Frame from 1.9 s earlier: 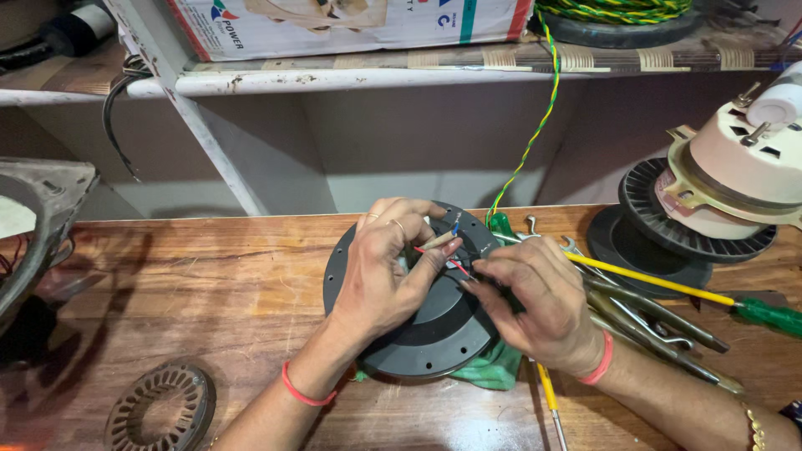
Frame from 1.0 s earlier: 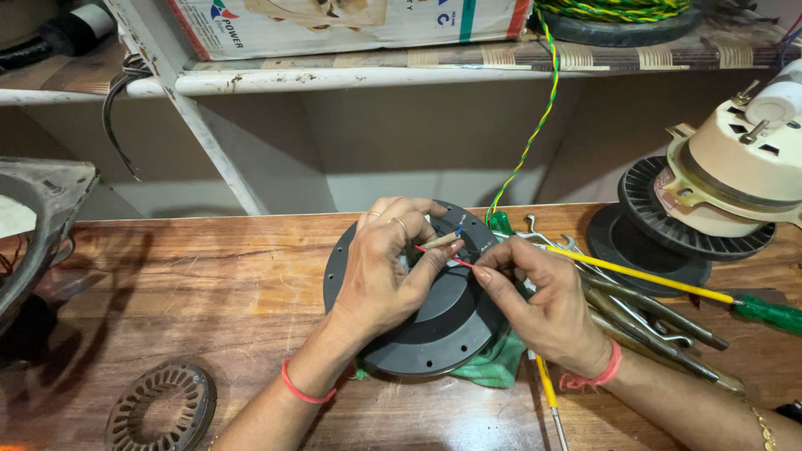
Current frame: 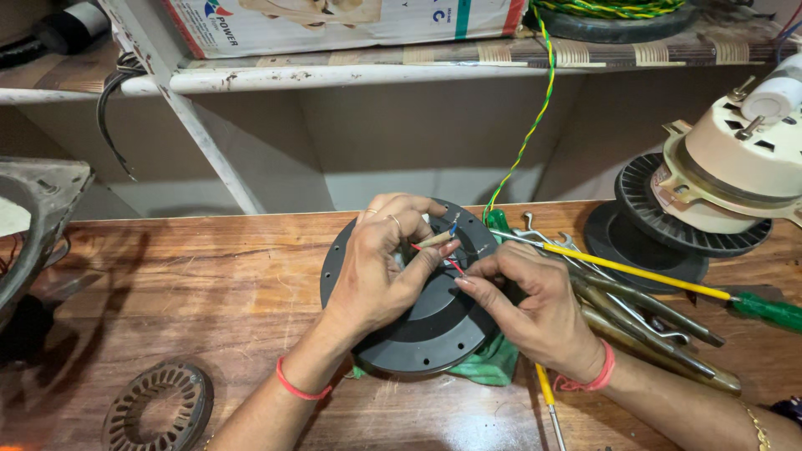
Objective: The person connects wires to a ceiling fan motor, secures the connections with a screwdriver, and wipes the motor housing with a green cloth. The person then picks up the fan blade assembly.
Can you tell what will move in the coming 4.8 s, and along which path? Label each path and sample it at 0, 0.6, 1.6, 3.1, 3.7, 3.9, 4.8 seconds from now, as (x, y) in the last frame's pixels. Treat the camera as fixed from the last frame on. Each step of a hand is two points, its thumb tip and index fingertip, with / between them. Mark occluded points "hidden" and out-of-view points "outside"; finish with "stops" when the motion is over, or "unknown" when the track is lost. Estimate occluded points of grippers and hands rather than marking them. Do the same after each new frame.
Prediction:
black round ceiling fan motor: (417, 296) (419, 296) (417, 292) (422, 279) stops
short red wire: (454, 264) (444, 260) (450, 249) (447, 234) (447, 238) (421, 281) (421, 281)
left hand: (448, 251)/(425, 250) (444, 271)/(426, 252) (416, 299)/(419, 215) (417, 282)/(418, 209) (413, 286)/(414, 211) (414, 290)/(415, 214) (398, 248)/(404, 214)
right hand: (465, 288)/(475, 281) (475, 275)/(488, 282) (481, 277)/(488, 267) (480, 281)/(480, 247) (476, 284)/(474, 270) (472, 282)/(485, 251) (467, 259)/(476, 250)

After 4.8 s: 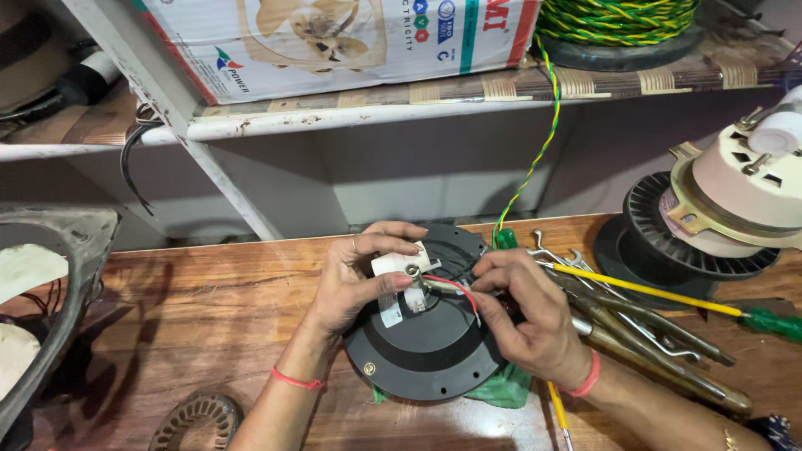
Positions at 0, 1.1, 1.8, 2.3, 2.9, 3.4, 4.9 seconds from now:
white cylindrical capacitor: (400, 263) (408, 259) (425, 259) stops
left hand: (409, 285)/(414, 251) (395, 269)/(399, 239) (411, 260)/(416, 233) (411, 260)/(417, 235) (410, 263)/(416, 235) (411, 262)/(417, 235) (411, 298)/(415, 268)
right hand: (475, 295)/(483, 287) (485, 313)/(487, 239) (453, 334)/(452, 285) (448, 338)/(446, 292) (455, 338)/(458, 283) (468, 321)/(470, 274) (474, 310)/(466, 277)

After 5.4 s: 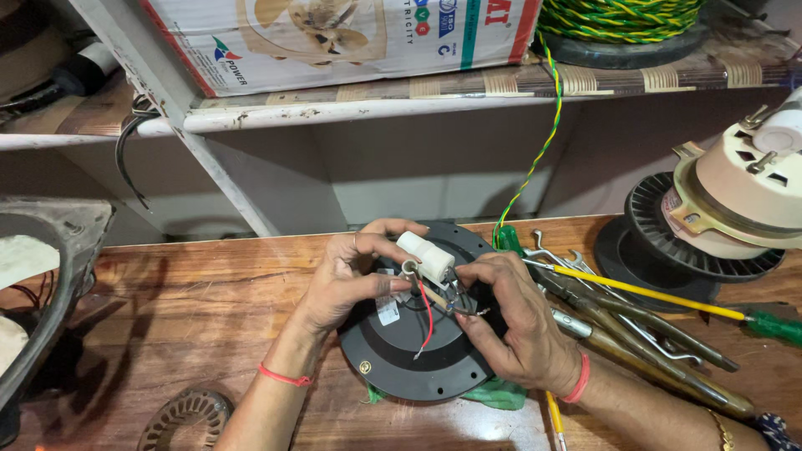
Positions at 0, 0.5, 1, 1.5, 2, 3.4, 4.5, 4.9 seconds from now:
long yellow screwdriver with green handle: (677, 301) (677, 301) (677, 301) (677, 301) (677, 301) (680, 302) (637, 339) (622, 322)
white cylindrical capacitor: (426, 254) (426, 255) (409, 255) (390, 265) (386, 271) (383, 279) (387, 286) (387, 286)
right hand: (466, 314)/(462, 271) (458, 314)/(462, 273) (460, 318)/(464, 269) (462, 303)/(479, 242) (510, 241)/(494, 238) (570, 277)/(554, 257) (499, 300)/(487, 282) (475, 298)/(467, 283)

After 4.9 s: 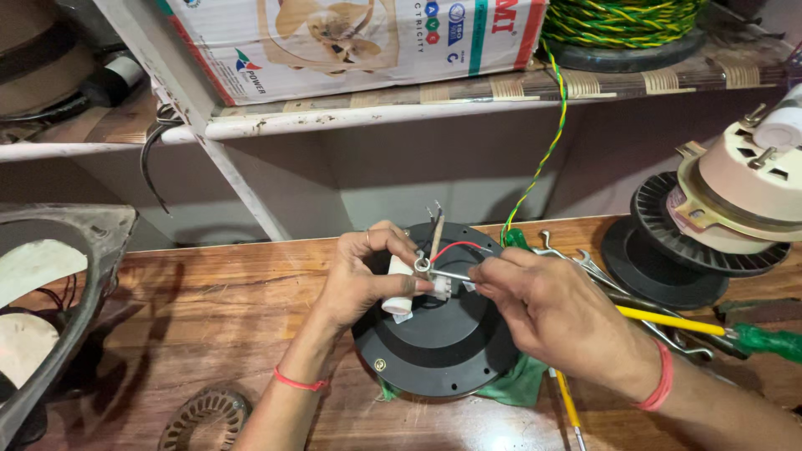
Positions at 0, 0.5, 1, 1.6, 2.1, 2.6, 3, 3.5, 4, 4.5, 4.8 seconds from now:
long yellow screwdriver with green handle: (633, 313) (611, 321) (601, 324) (589, 325) (579, 303) (572, 312) (578, 307) (589, 303) (587, 306) (587, 304) (661, 294)
left hand: (423, 293)/(416, 270) (422, 293)/(415, 270) (415, 281)/(420, 265) (397, 257)/(408, 259) (390, 266)/(395, 262) (388, 258)/(384, 266) (388, 260)/(375, 269) (389, 264)/(379, 265) (388, 266)/(381, 262) (417, 283)/(417, 259) (419, 284)/(419, 260)
right hand: (487, 295)/(479, 280) (471, 305)/(452, 278) (500, 309)/(519, 296) (483, 298)/(508, 294) (468, 297)/(501, 293) (467, 294)/(498, 294) (473, 297)/(499, 287) (479, 296)/(507, 291) (481, 295)/(501, 292) (482, 302)/(500, 278) (564, 300)/(528, 242)

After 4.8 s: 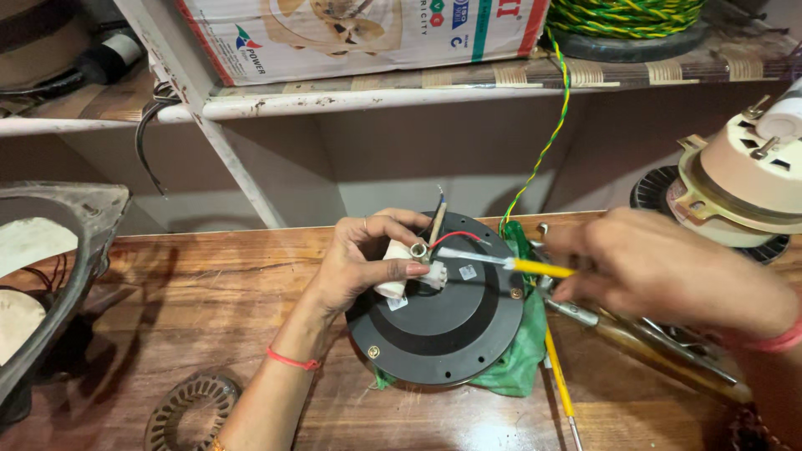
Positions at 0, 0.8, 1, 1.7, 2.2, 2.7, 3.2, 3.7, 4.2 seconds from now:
long yellow screwdriver with green handle: (658, 286) (642, 307) (643, 302) (656, 308) (642, 306) (654, 306) (648, 309) (650, 307) (657, 304)
left hand: (417, 274)/(417, 250) (415, 272)/(422, 219) (415, 268)/(422, 228) stops
right hand: (561, 293)/(527, 235) (563, 287)/(571, 261) (573, 284)/(576, 249) (608, 222)/(596, 215) (590, 256)/(572, 232) (538, 263)/(541, 251) (578, 257)/(574, 244) (564, 258)/(578, 256) (564, 261)/(569, 254)

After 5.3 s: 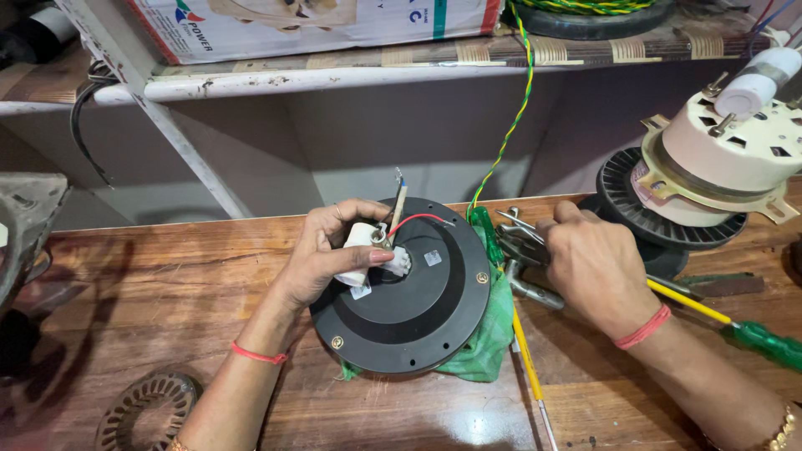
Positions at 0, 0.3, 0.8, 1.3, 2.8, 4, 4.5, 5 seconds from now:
white cylindrical capacitor: (357, 253) (357, 253) (356, 254) (357, 255) (356, 257) (356, 259) (357, 264) (356, 270)
left hand: (381, 257)/(391, 221) (382, 258)/(390, 218) (381, 259)/(390, 219) (381, 260)/(390, 221) (381, 261)/(391, 223) (380, 267)/(388, 225) (357, 248)/(379, 215) (339, 221)/(334, 203)
right hand: (560, 251)/(552, 242) (563, 246)/(554, 228) (484, 277)/(477, 252) (487, 289)/(485, 270) (506, 258)/(496, 240) (498, 255)/(485, 244) (484, 260)/(480, 241) (482, 263)/(480, 240)

